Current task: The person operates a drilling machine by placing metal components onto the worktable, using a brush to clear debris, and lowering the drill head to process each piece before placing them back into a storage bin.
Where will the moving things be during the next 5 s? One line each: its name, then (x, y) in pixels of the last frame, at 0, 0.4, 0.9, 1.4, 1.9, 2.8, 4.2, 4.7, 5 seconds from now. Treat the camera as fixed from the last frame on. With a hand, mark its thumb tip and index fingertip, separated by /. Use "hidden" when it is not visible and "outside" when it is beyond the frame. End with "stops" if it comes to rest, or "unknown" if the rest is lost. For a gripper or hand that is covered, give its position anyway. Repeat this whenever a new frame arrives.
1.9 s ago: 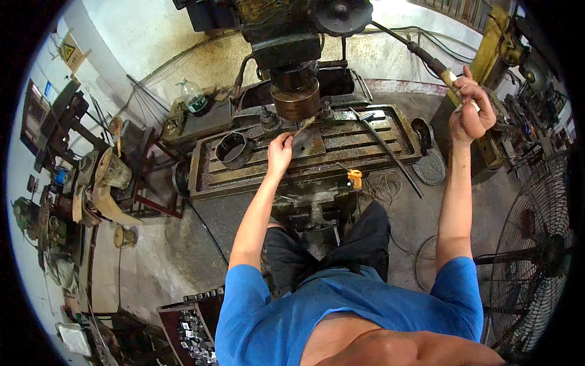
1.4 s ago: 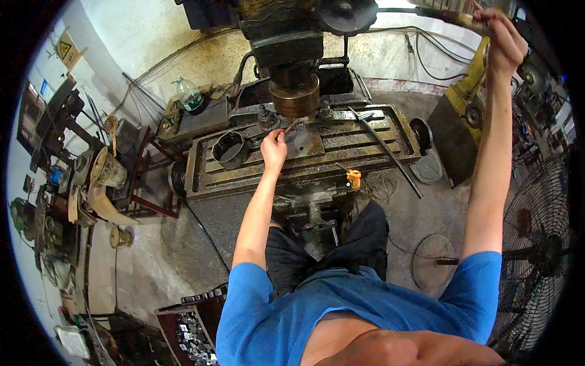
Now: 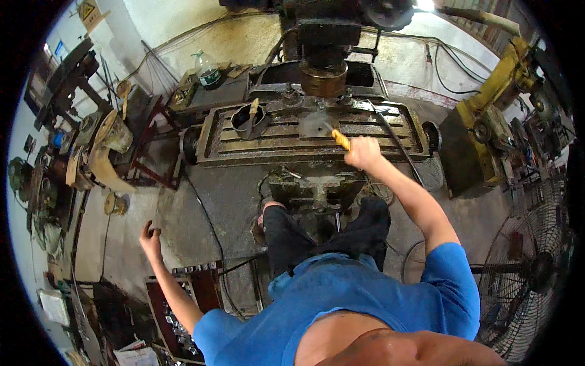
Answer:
yellow air blow gun: (341, 140) (339, 122) (374, 146) (357, 161) (350, 172) (276, 205) (363, 167) (366, 161) (366, 161)
small metal block: (150, 234) (149, 307) hidden hidden hidden hidden hidden hidden hidden
small metal block: hidden hidden hidden hidden (164, 295) (225, 193) (317, 120) (312, 112) (314, 109)
left hand: (156, 230)/(150, 220) (153, 301)/(150, 302) (171, 300)/(166, 297) (179, 299)/(176, 293) (170, 296)/(163, 293) (222, 187)/(221, 183) (318, 124)/(316, 118) (311, 115)/(306, 108) (315, 113)/(308, 106)
right hand: (351, 153)/(356, 149) (343, 136)/(349, 129) (385, 163)/(391, 158) (372, 176)/(375, 170) (366, 187)/(365, 178) (300, 214)/(302, 206) (371, 176)/(371, 171) (450, 114)/(446, 94) (523, 53)/(510, 29)

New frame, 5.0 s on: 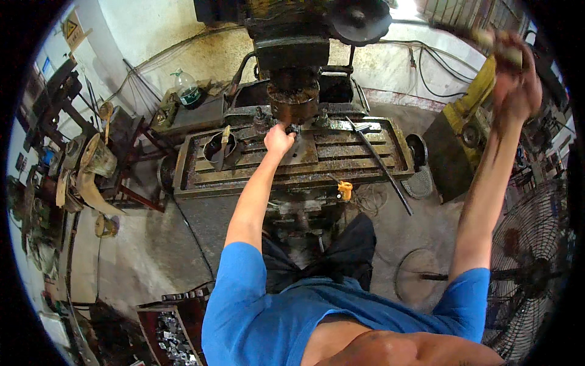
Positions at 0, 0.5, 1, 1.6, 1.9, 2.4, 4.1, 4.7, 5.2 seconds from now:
drill feed lever with pale grip: (462, 32) (440, 77) (438, 83) (442, 79) (441, 85) (437, 85) (425, 80) (437, 69) (468, 38)
small metal block: hidden hidden hidden hidden hidden hidden (150, 325) (178, 203) (170, 201)
left hand: (293, 134)/(286, 127) (296, 134)/(284, 135) (296, 135)/(284, 135) (294, 135)/(285, 133) (294, 134)/(286, 133) (277, 146)/(272, 136) (141, 316)/(142, 313) (169, 196)/(174, 191) (174, 204)/(165, 191)
right hand: (527, 64)/(511, 35) (482, 139)/(479, 123) (476, 143)/(475, 131) (483, 124)/(480, 115) (474, 144)/(475, 128) (470, 146)/(471, 131) (467, 142)/(464, 127) (485, 121)/(481, 109) (520, 81)/(520, 62)

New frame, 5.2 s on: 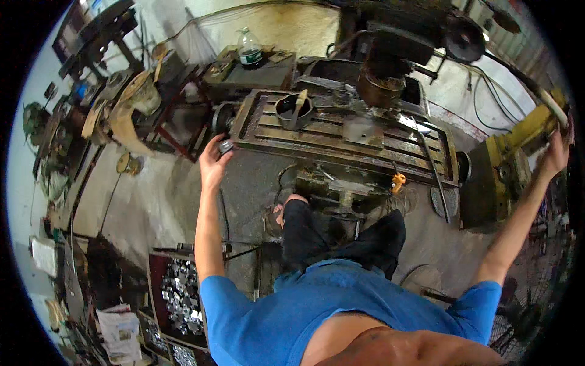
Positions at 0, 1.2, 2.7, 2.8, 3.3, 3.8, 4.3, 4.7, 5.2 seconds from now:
drill feed lever with pale grip: (530, 84) (534, 73) (534, 73) (534, 73) (534, 73) (534, 73) (534, 73) (522, 91) (502, 110)
yellow air blow gun: (399, 181) (299, 202) (375, 189) (388, 182) (397, 170) (394, 181) stops
small metal block: (225, 146) (244, 179) (335, 155) (346, 143) (352, 126) (359, 119) stops
left hand: (229, 150)/(222, 135) (234, 168)/(236, 168) (337, 161)/(341, 144) (346, 150)/(350, 135) (352, 132)/(354, 119) (359, 124)/(358, 116) (358, 118)/(351, 112) (361, 117)/(350, 114) (360, 117)/(347, 115)

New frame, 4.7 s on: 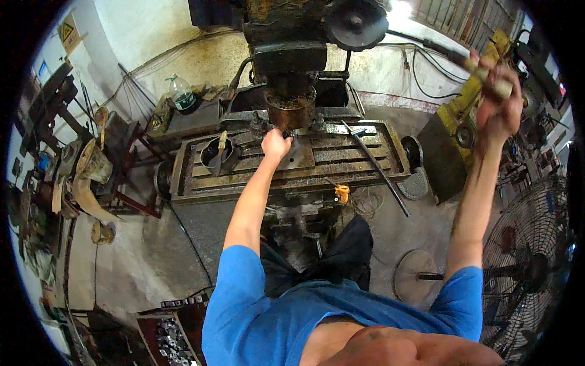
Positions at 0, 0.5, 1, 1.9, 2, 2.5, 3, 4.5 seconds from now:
small oil brush: (220, 148) (220, 148) (218, 150) (278, 139) (279, 140) (286, 146) (288, 144) (276, 140)
drill feed lever with pale grip: (450, 53) (430, 84) (428, 80) (428, 89) (427, 90) (418, 93) (420, 96) hidden
left hand: (290, 138)/(279, 139) (288, 140)/(275, 141) (224, 167)/(214, 154) (273, 143)/(272, 140) (273, 144)/(272, 140) (271, 156)/(273, 152) (276, 155)/(277, 150) (261, 152)/(259, 148)
right hand: (511, 97)/(495, 68) (466, 143)/(463, 125) (464, 137)/(463, 117) (459, 145)/(458, 129) (457, 145)/(456, 133) (449, 151)/(446, 141) (449, 153)/(445, 141) (506, 58)/(498, 43)

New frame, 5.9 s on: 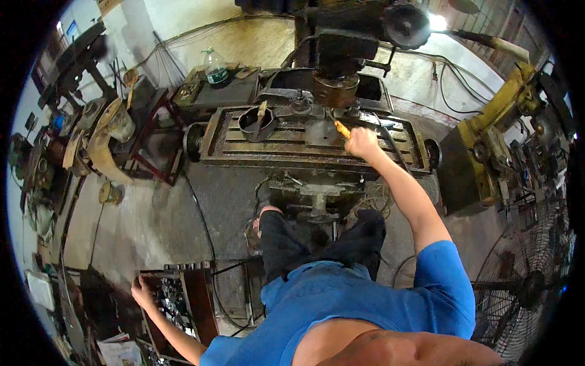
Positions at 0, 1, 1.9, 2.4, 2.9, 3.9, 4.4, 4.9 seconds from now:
drill feed lever with pale grip: (483, 39) (483, 39) (483, 39) (483, 39) (477, 36) (464, 28) (480, 88) (462, 91)
yellow air blow gun: (343, 130) (356, 171) (289, 205) (351, 149) (358, 171) (367, 177) stops
small metal block: hidden (171, 302) (236, 192) (322, 124) (314, 130) (315, 114) (322, 120) (321, 119)
left hand: (140, 277)/(137, 278) (175, 301)/(167, 305) (235, 188)/(237, 186) (324, 132)/(317, 125) (316, 132)/(314, 127) (314, 118)/(309, 108) (325, 124)/(313, 123) (324, 123)/(314, 120)
right hand: (351, 142)/(355, 141) (366, 189)/(369, 182) (314, 221)/(315, 213) (364, 163)/(368, 159) (361, 182)/(366, 181) (493, 34)/(490, 24) (515, 130)/(506, 120) (491, 138)/(486, 137)

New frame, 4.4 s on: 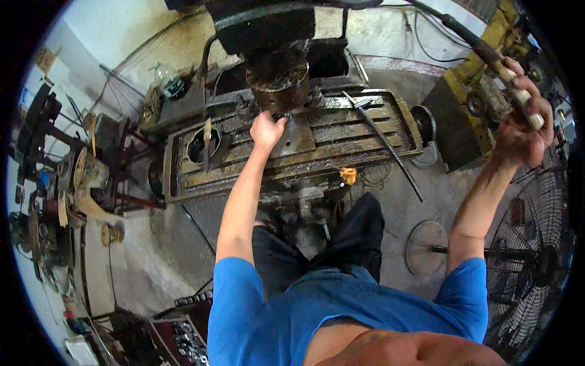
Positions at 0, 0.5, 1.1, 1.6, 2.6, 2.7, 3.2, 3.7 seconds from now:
small oil brush: (207, 138) (207, 138) (206, 139) (205, 148) (186, 173) (198, 163) (266, 119) (251, 129)
drill feed lever with pale grip: (478, 45) (450, 50) (447, 45) (446, 41) (444, 42) (447, 49) (447, 48) (439, 52)
left hand: (283, 121)/(270, 123) (282, 120)/(270, 119) (211, 155)/(199, 145) (197, 159)/(198, 155) (172, 187)/(173, 187) (183, 180)/(186, 179) (258, 125)/(258, 123) (235, 145)/(236, 142)
right hand: (543, 124)/(527, 101) (507, 130)/(496, 122) (500, 126)/(495, 123) (498, 117)/(495, 111) (493, 117)/(491, 113) (492, 121)/(490, 118) (497, 125)/(493, 122) (481, 133)/(481, 131)

